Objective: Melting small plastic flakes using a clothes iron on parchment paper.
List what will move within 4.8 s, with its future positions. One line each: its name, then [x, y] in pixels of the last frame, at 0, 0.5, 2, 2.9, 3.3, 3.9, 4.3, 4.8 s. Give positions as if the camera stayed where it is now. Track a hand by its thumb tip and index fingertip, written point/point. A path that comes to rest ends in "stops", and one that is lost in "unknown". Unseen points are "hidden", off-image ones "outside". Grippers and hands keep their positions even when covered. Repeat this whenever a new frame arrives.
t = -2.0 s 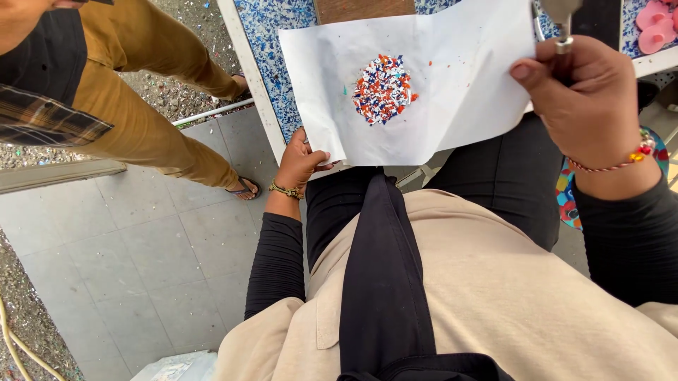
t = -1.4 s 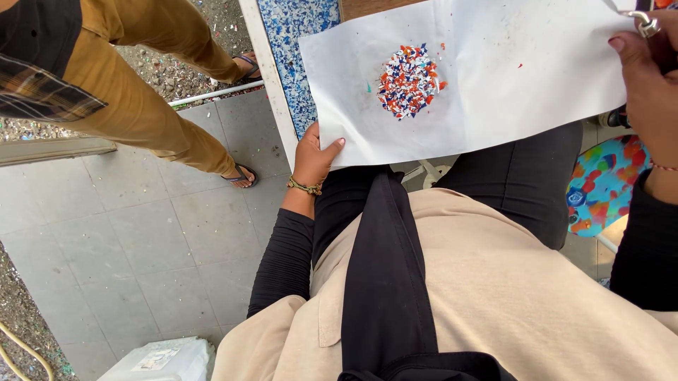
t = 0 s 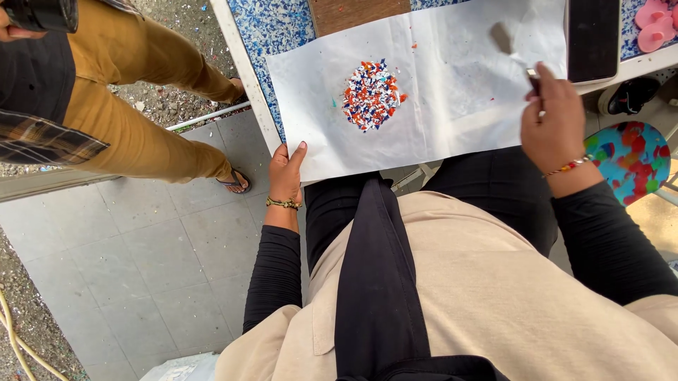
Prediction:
white parchment paper sheet with plastic flakes: [418, 87] [417, 84] [408, 75] [395, 65] stops
metal palette knife with dark wooden handle: [529, 70] [441, 64] [426, 97] [413, 98] [412, 94] [413, 98] [400, 87] [412, 79]
left hand: [304, 146]/[304, 140] [305, 142]/[301, 133] [401, 167]/[414, 134] [400, 162]/[416, 130] stops
right hand: [538, 96]/[540, 66] [457, 88]/[449, 63] [444, 115]/[435, 94] [426, 121]/[419, 97] [425, 118]/[417, 93] [427, 114]/[419, 91] [425, 115]/[405, 84] [424, 100]/[416, 76]

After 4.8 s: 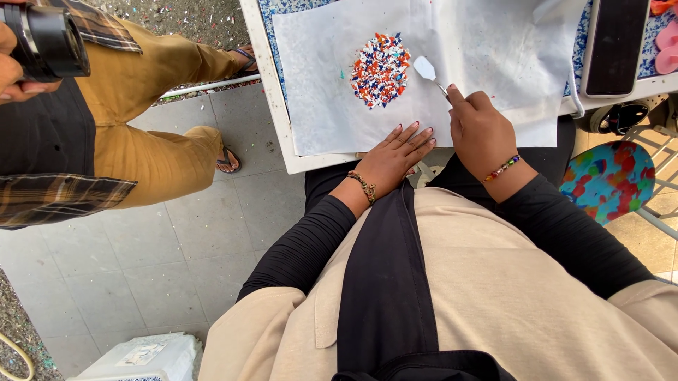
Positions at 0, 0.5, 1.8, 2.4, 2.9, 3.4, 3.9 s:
white parchment paper sheet with plastic flakes: [426, 72] [426, 72] [429, 88] [454, 94] [391, 103] [386, 95] [385, 95]
metal palette knife with dark wooden handle: [444, 91] [444, 90] [566, 126] [580, 165] [449, 131] [374, 146] [542, 78]
left hand: [413, 169]/[435, 140] [414, 171]/[436, 138] [370, 176]/[381, 161] [431, 186]/[445, 151] [438, 155]/[447, 127] [331, 117]/[345, 107] [340, 129]/[321, 115]
right hand: [452, 114]/[449, 89] [454, 109]/[451, 84] [539, 147]/[550, 153] [575, 160]/[591, 154] [470, 138]/[482, 128] [386, 165]/[376, 144] [545, 104]/[556, 84]

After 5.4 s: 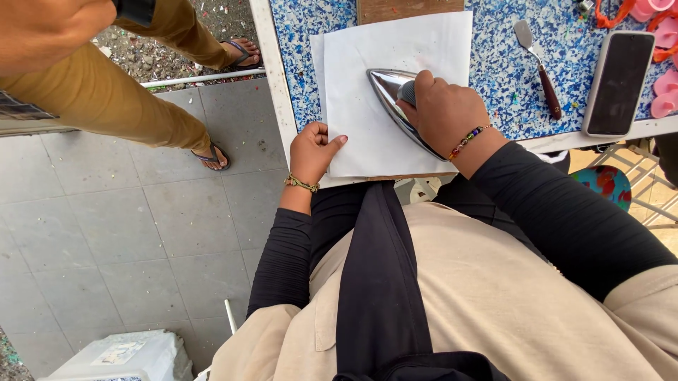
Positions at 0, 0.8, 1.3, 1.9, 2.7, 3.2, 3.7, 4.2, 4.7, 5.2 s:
chrome clothes iron with gray handle: [415, 108] [417, 122] [419, 84] [435, 109] [454, 116] [457, 114] [460, 106] [465, 104] [454, 92] [414, 74]
right hand: [402, 104]/[429, 94] [409, 115]/[438, 103] [411, 71]/[440, 58] [430, 97]/[460, 86] [448, 112]/[481, 101] [455, 107]/[487, 97] [458, 102]/[488, 93] [463, 95]/[493, 87] [447, 96]/[481, 78] [406, 64]/[427, 47]

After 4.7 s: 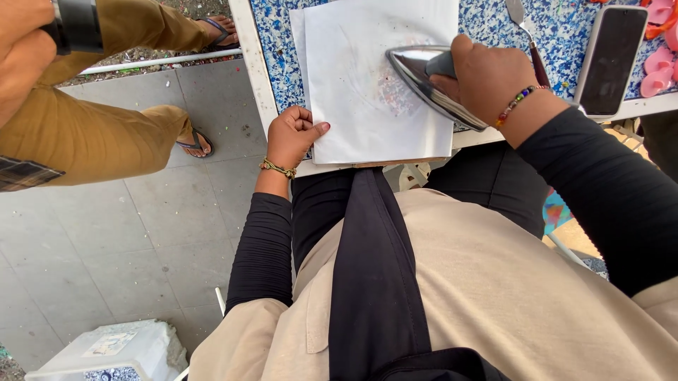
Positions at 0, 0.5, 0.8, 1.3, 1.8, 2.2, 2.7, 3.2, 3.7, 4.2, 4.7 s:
chrome clothes iron with gray handle: [439, 80] [397, 62] [409, 96] [396, 100] [403, 95] [410, 115] [416, 115] [427, 97] [437, 81] [446, 103] [445, 85]
right hand: [433, 84]/[468, 64] [389, 50]/[411, 31] [400, 96]/[425, 74] [387, 95]/[414, 80] [394, 94]/[421, 73] [406, 113]/[435, 105] [414, 112]/[445, 104] [428, 88]/[459, 77] [437, 69]/[469, 55] [448, 98]/[480, 89] [447, 77]/[479, 66]

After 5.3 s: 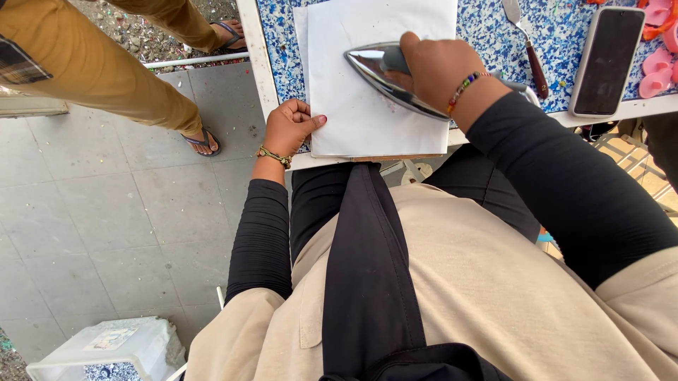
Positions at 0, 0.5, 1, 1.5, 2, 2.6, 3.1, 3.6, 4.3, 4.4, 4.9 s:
white parchment paper sheet with plastic flakes: [377, 76] [375, 74] [376, 76] [374, 74] [370, 77] [375, 75] [363, 58] [358, 66] [334, 82] [328, 84] [335, 95]
chrome clothes iron with gray handle: [397, 74] [393, 91] [397, 88] [408, 64] [411, 58] [432, 84] [423, 32] [449, 59] [422, 91] [421, 93] [409, 77]
left hand: [324, 117]/[313, 114] [324, 117]/[313, 114] [323, 117]/[312, 115] [322, 120]/[311, 118] [320, 121]/[308, 118] [322, 119]/[311, 116] [313, 105]/[305, 103] [309, 99]/[300, 97] [291, 120]/[284, 117] [290, 122]/[282, 120] [295, 128]/[287, 128]
right hand: [390, 71]/[414, 52] [392, 95]/[419, 80] [394, 88]/[422, 75] [407, 60]/[438, 46] [405, 46]/[436, 29] [428, 76]/[460, 63] [404, 34]/[418, 12] [420, 49]/[423, 39] [395, 91]/[400, 80] [393, 91]/[397, 83] [384, 75]/[388, 62]

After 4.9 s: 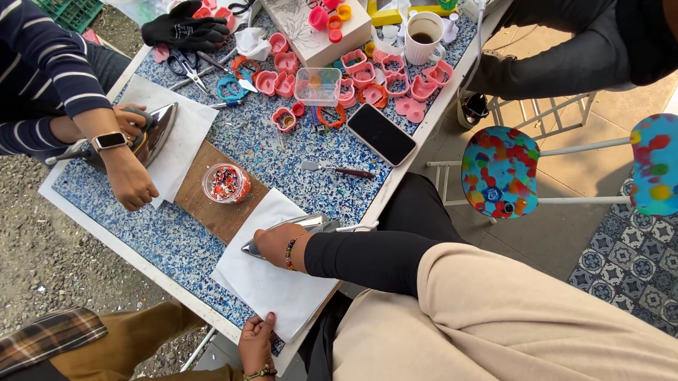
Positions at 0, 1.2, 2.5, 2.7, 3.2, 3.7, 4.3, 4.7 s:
white parchment paper sheet with plastic flakes: [275, 265] [276, 262] [275, 260] [284, 258] [271, 257] [273, 255] [261, 247] [260, 246]
left hand: [270, 313]/[266, 316] [270, 311]/[266, 314] [270, 310]/[266, 315] [275, 306]/[270, 310] [267, 310]/[263, 312] [274, 306]/[269, 309] [260, 296]/[255, 300] [259, 296]/[253, 301]
right hand: [274, 251]/[270, 242] [275, 259]/[275, 247] [281, 252]/[278, 243] [272, 242]/[270, 233] [265, 254]/[272, 240] [279, 250]/[285, 231] [278, 223]/[286, 201] [285, 223]/[294, 200]

